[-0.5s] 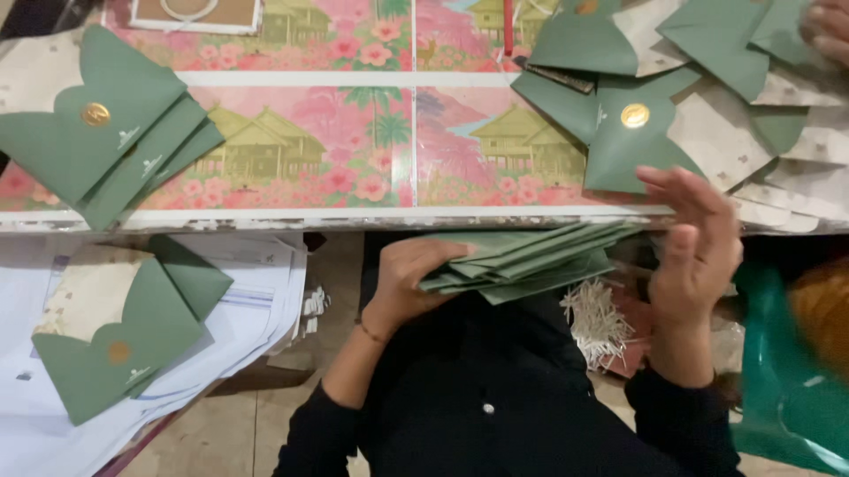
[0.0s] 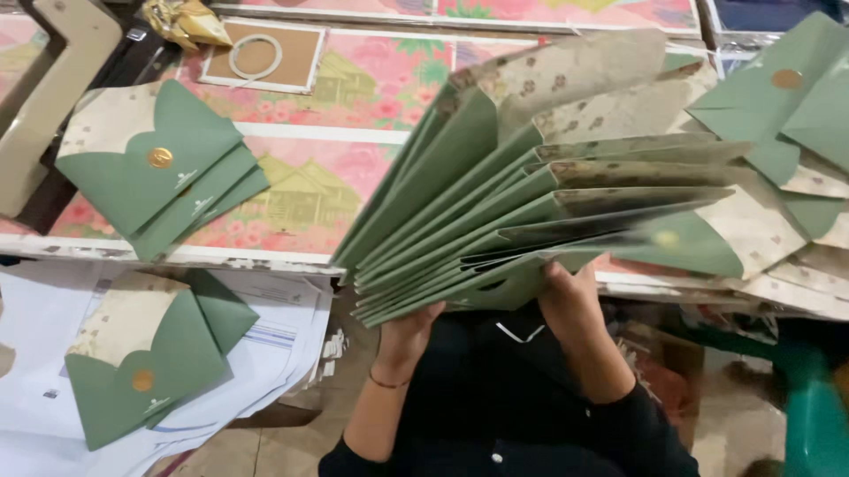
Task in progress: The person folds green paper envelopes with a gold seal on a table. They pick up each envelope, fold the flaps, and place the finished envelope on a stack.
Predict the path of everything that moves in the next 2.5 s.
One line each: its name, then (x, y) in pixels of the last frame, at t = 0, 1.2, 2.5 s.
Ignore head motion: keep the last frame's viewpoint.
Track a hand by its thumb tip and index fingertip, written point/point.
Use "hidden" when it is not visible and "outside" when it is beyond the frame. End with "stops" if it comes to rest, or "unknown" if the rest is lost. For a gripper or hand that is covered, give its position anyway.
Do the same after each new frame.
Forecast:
bunch of green envelopes: (524, 192) (466, 177) (131, 166)
left hand: (448, 293)/(404, 249) (413, 211)/(351, 125) (68, 169)/(22, 202)
right hand: (539, 264)/(548, 229) (524, 219)/(538, 187) (475, 198)/(476, 164)

